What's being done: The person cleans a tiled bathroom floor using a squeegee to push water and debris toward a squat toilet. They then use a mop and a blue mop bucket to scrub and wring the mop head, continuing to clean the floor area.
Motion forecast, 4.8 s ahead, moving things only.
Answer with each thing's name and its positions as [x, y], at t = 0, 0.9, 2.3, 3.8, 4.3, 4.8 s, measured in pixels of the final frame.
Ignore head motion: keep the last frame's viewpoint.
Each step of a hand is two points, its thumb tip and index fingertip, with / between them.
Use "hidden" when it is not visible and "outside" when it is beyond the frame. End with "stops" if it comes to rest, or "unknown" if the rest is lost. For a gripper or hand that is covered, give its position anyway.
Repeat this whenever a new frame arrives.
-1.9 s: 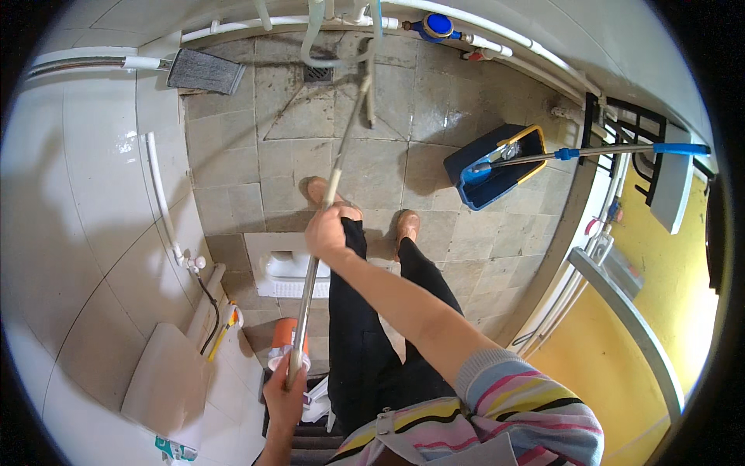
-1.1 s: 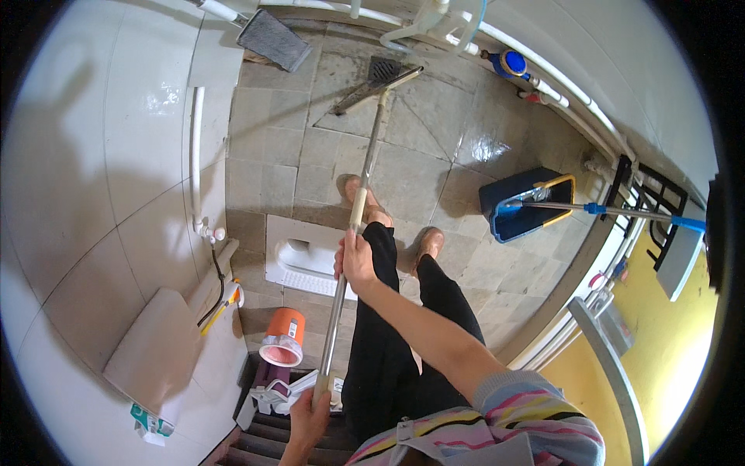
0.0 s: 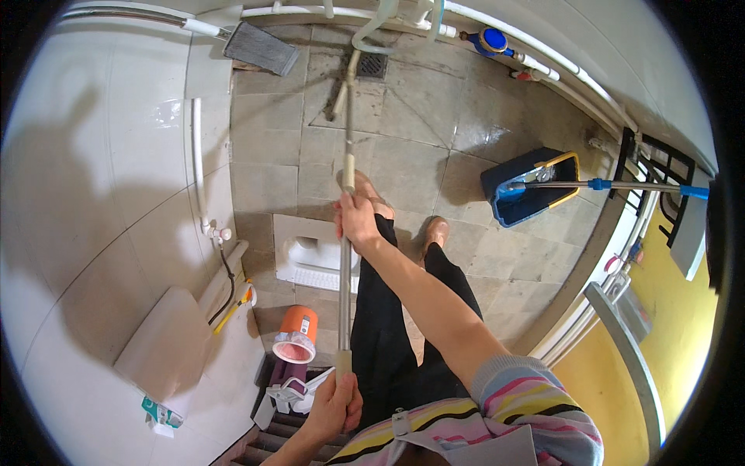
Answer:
floor squeegee with steel and cream handle: [348, 184] [346, 212] [400, 168] [155, 61] [159, 67] [175, 69]
left hand: [350, 373]/[356, 387] [306, 372]/[294, 373] [308, 332]/[318, 348] unknown
right hand: [343, 192]/[337, 210] [332, 223]/[326, 244] [378, 175]/[388, 165] [515, 357]/[517, 355] [510, 363]/[513, 363] [511, 350]/[512, 350]

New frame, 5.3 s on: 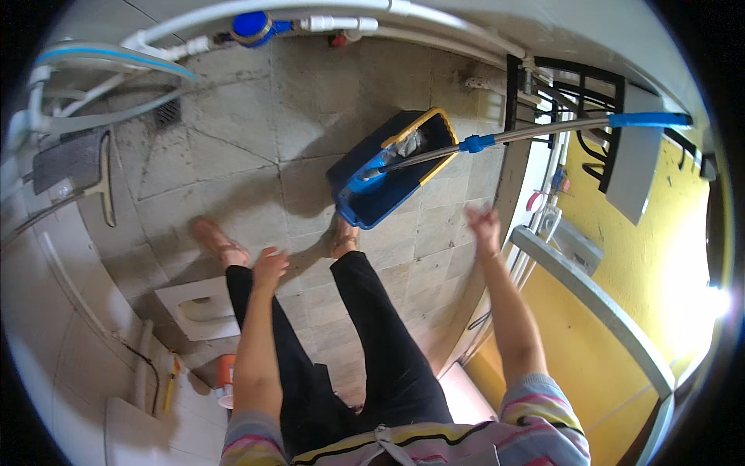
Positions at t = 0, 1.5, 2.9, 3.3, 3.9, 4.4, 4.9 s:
blue spin mop with steel handle: [475, 143] [236, 170] [181, 139] [138, 226] [160, 329] [164, 343] [152, 348]
blue mop bucket with yellow handle: [392, 167] [196, 144] [189, 148] stops
left hand: [284, 251]/[275, 248] [142, 175]/[140, 182] [332, 330]/[336, 326] [383, 433]/[374, 424] outside unknown
right hand: [471, 214]/[480, 205] [293, 197]/[293, 180] [139, 177]/[138, 165] [137, 304]/[130, 298] [214, 359]/[220, 364] [218, 366]/[231, 380] [217, 367]/[223, 381]

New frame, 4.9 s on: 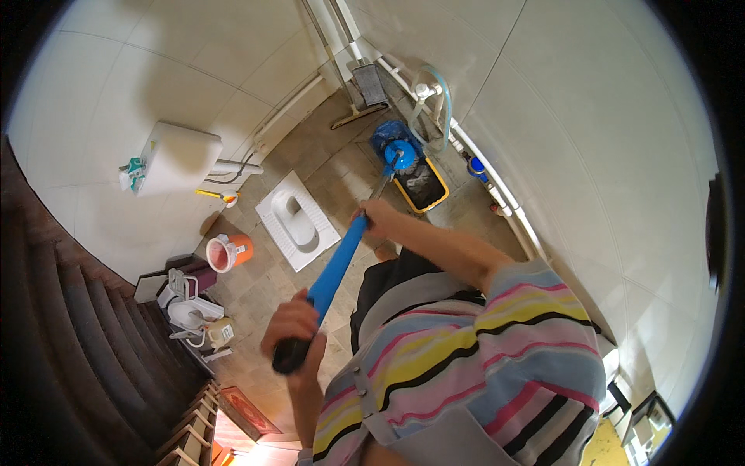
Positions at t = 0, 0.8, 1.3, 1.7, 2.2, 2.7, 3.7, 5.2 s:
blue spin mop with steel handle: [385, 175] [383, 176] [386, 173] [376, 175] [385, 177] [370, 183] [379, 166] [302, 145]
left hand: [329, 328]/[308, 330] [232, 390]/[217, 396] [276, 330]/[260, 330] [301, 300]/[281, 299] [296, 310]/[275, 312] [267, 335]/[244, 338] [226, 246]/[227, 252] [312, 141]/[315, 145]
right hand: [361, 205]/[359, 208] [335, 210]/[331, 219] [345, 204]/[342, 212] [351, 194]/[351, 201] [354, 208]/[353, 216] [351, 212]/[350, 220] [370, 177]/[361, 190] [428, 174]/[419, 185]

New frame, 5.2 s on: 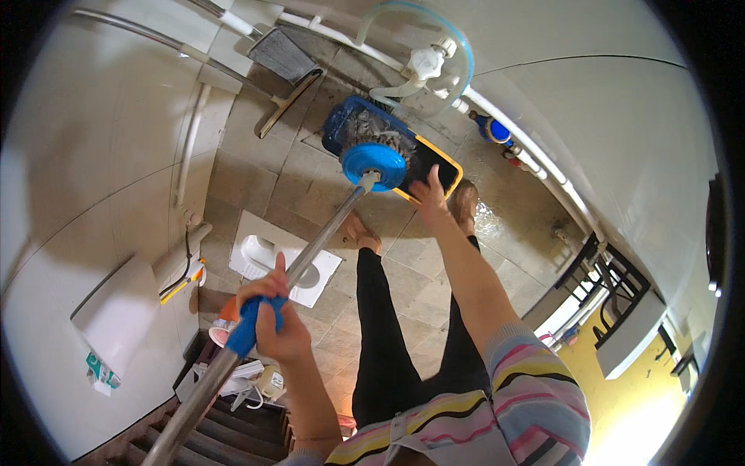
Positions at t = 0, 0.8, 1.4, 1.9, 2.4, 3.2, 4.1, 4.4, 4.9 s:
blue spin mop with steel handle: [254, 323] [290, 323] [321, 340] [326, 345] [321, 343] [281, 377] [271, 371] [272, 375] [270, 379]
left hand: [264, 304]/[271, 295] [344, 281]/[329, 264] [366, 296]/[352, 283] [357, 296]/[345, 284] [358, 301]/[346, 289] [386, 166]/[353, 157] [372, 176]/[367, 178] [385, 172]/[373, 169] [381, 176]/[369, 171]
right hand: [435, 166]/[420, 174] [393, 146]/[395, 147] [376, 149]/[376, 145] [363, 159]/[376, 160] [382, 163]/[390, 173] [380, 179]/[388, 182] [390, 175]/[389, 162] [391, 140]/[382, 138] [370, 146]/[372, 153]

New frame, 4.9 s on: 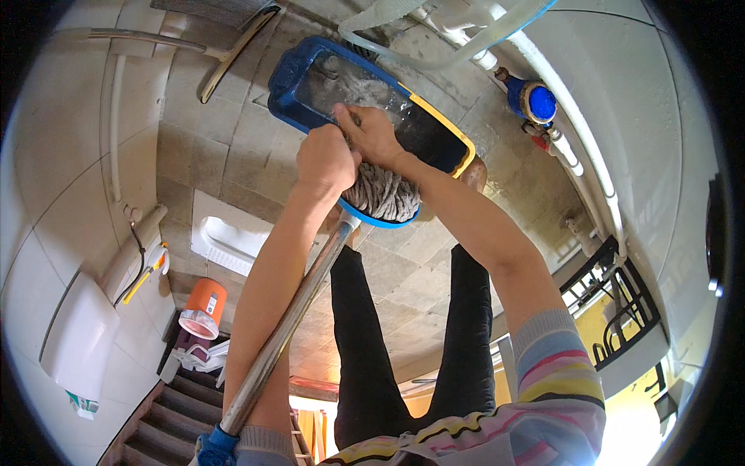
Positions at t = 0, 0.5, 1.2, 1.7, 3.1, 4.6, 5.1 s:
blue spin mop with steel handle: [216, 449] [217, 445] [227, 443] [222, 449] [230, 441] [224, 441] [233, 443]
left hand: [354, 156]/[336, 149] [341, 147]/[328, 141] [324, 127]/[312, 137] [321, 121]/[310, 135] [357, 162]/[312, 116] [337, 137]/[325, 132] [325, 133]/[316, 129]
right hand: [337, 111]/[343, 120] [370, 100]/[358, 102] [344, 165]/[353, 175] [394, 129]/[405, 120] [333, 121]/[338, 136] [368, 115]/[376, 137] [357, 146]/[401, 153]

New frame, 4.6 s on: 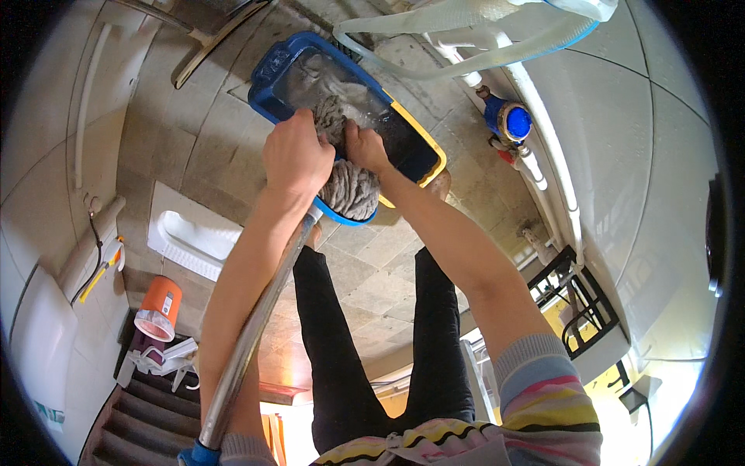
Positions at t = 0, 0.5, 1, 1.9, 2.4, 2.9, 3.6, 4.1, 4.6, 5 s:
blue spin mop with steel handle: [203, 454] [212, 456] [209, 458] [193, 450] [198, 449] [267, 403] [165, 401] [259, 361] [223, 397] [170, 426]
left hand: [320, 136]/[308, 130] [307, 131]/[298, 126] [313, 125]/[307, 116] [327, 127]/[316, 128] [324, 136]/[318, 130] [290, 156]/[289, 158] [345, 230]/[295, 221] [291, 286]/[273, 292] [243, 351]/[237, 349] [187, 392]/[182, 392]
right hand: [348, 117]/[351, 140] [334, 147]/[374, 157] [352, 143]/[350, 165] [320, 91]/[325, 104] [323, 103]/[325, 111] [356, 364]/[283, 343] [203, 410]/[174, 400] [254, 442]/[227, 436] outside unknown

